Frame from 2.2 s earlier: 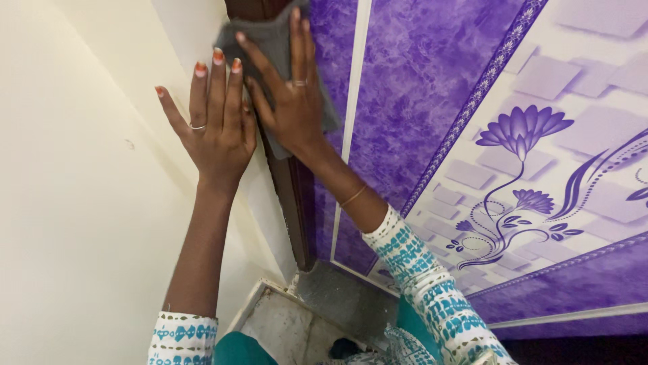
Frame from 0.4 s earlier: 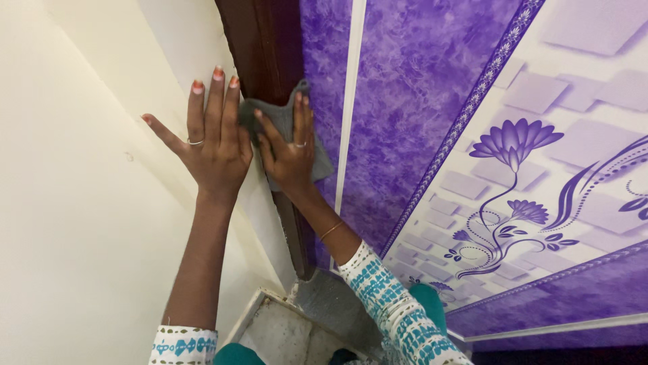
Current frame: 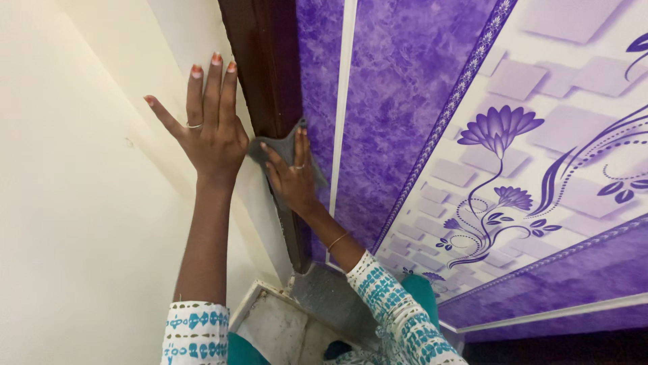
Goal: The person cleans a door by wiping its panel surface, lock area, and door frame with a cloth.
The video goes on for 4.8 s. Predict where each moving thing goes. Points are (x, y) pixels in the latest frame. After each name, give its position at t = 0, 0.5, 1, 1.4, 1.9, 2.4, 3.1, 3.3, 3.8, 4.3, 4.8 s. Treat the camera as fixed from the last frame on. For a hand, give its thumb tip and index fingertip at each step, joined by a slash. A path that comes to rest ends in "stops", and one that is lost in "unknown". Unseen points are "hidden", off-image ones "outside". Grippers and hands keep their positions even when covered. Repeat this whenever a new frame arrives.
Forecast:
gray cleaning cloth: (288, 161) (271, 64) (289, 169) (268, 76) (260, 32) (281, 113) (279, 118) (263, 44) (269, 69) (293, 182) (266, 54)
left hand: (215, 99)/(231, 65) (221, 103)/(235, 70) (217, 102)/(234, 70) (215, 105)/(231, 70) (216, 115)/(234, 83) (215, 114)/(232, 82) (212, 105)/(230, 75) (213, 110)/(231, 79) (213, 113)/(231, 83) (212, 109)/(230, 77) (213, 105)/(228, 77)
right hand: (266, 160)/(262, 141) (244, 59)/(244, 27) (269, 165)/(270, 150) (244, 82)/(243, 48) (230, 29)/outside (250, 114)/(252, 90) (254, 120)/(253, 94) (233, 47)/(233, 15) (238, 68)/(241, 42) (271, 184)/(269, 169) (236, 61)/(240, 27)

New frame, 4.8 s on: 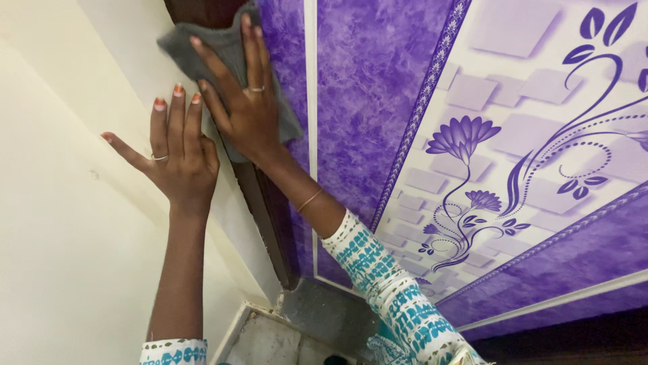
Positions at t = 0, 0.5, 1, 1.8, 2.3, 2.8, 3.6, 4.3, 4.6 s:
gray cleaning cloth: (234, 79) (228, 72) (263, 172) (244, 114) (220, 49) (256, 163) (239, 119) (237, 115) (260, 193)
left hand: (184, 131)/(198, 103) (184, 140)/(200, 112) (183, 139)/(200, 110) (182, 133)/(198, 105) (184, 147)/(199, 118) (183, 144)/(196, 117) (189, 131)/(194, 114) (186, 137)/(199, 118) (183, 137)/(198, 117)
right hand: (204, 87)/(204, 55) (193, 70)/(195, 40) (234, 175)/(237, 156) (219, 119)/(213, 88) (186, 50)/(180, 7) (229, 165)/(228, 147) (213, 124)/(209, 95) (215, 116)/(210, 89) (241, 195)/(238, 180)

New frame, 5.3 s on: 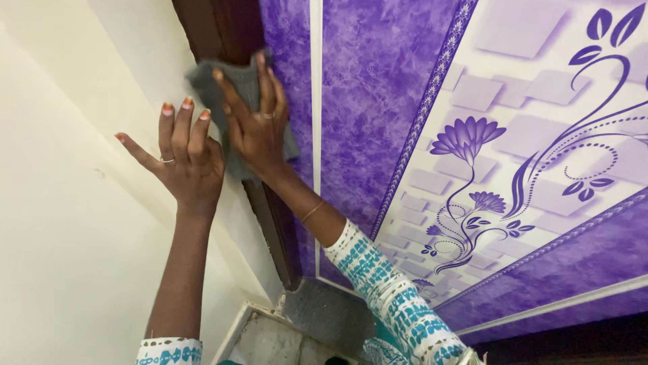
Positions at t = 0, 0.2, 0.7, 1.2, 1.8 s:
gray cleaning cloth: (246, 112) (229, 57) (244, 110) (275, 213) (230, 50)
right hand: (227, 107)/(220, 80) (203, 42)/(210, 5) (222, 111)/(219, 86) (258, 218)/(258, 205) (192, 42)/(194, 3)

